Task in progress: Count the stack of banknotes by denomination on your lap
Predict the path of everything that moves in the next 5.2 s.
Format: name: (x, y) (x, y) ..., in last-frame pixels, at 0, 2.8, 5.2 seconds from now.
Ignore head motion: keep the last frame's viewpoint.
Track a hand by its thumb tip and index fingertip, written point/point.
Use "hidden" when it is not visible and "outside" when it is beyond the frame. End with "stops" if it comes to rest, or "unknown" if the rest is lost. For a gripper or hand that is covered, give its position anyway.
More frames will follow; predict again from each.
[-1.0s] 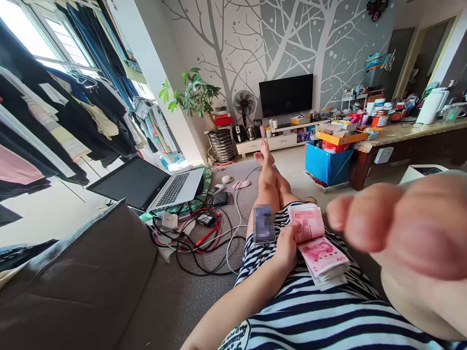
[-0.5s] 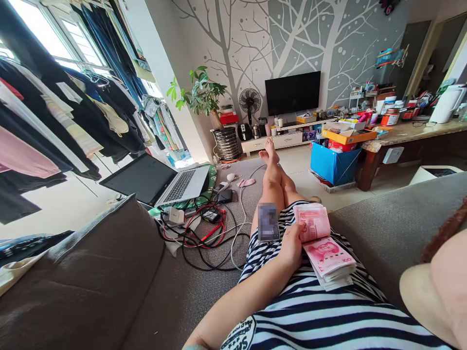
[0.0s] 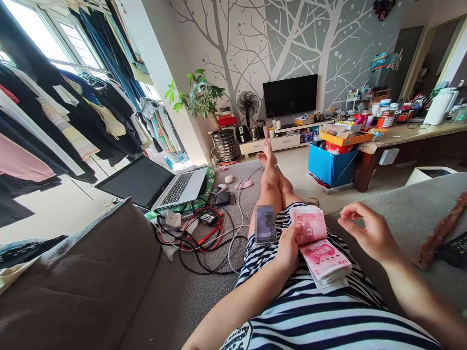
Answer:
right hand: (340, 221)/(341, 218) (328, 217)/(332, 232) (326, 222)/(326, 229)

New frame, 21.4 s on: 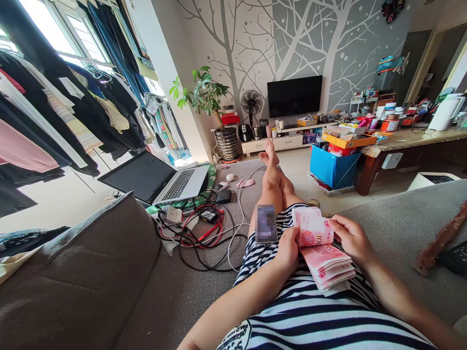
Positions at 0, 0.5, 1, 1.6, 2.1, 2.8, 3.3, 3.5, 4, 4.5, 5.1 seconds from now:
left hand: (299, 227)/(298, 234) (300, 226)/(299, 236) (300, 225)/(299, 235) (308, 228)/(310, 228) (299, 224)/(305, 231) (300, 226)/(303, 235) (303, 226)/(302, 235) (306, 227)/(305, 236) (311, 229)/(313, 238) (309, 229)/(310, 239) (308, 229)/(307, 240)
right hand: (328, 221)/(333, 235) (328, 221)/(334, 235) (329, 220)/(328, 230) (324, 221)/(330, 232) (326, 222)/(333, 236) (327, 222)/(330, 234) (335, 220)/(332, 238) (326, 219)/(330, 227) (324, 221)/(325, 226) (322, 225)/(328, 227) (328, 219)/(333, 224)

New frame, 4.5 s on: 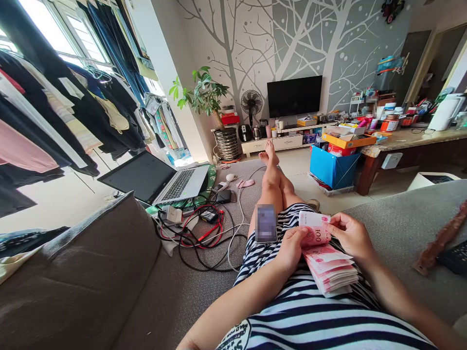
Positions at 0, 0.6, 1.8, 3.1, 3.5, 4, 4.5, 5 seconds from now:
stack of pink banknotes: (324, 251) (324, 251) (324, 251) (324, 251) (324, 251) (321, 252) (314, 231) (319, 220)
left hand: (309, 229)/(310, 238) (308, 229)/(307, 240) (309, 228)/(307, 239) (308, 229)/(307, 240) (309, 230)/(311, 238) (291, 217)/(312, 223) (290, 214)/(310, 220) (315, 227)/(309, 212)
right hand: (322, 225)/(328, 227) (328, 218)/(333, 224) (328, 218)/(330, 225) (326, 220)/(331, 219) (324, 222)/(324, 226) (328, 240)/(321, 241) (318, 239)/(309, 229) (326, 220)/(318, 219)

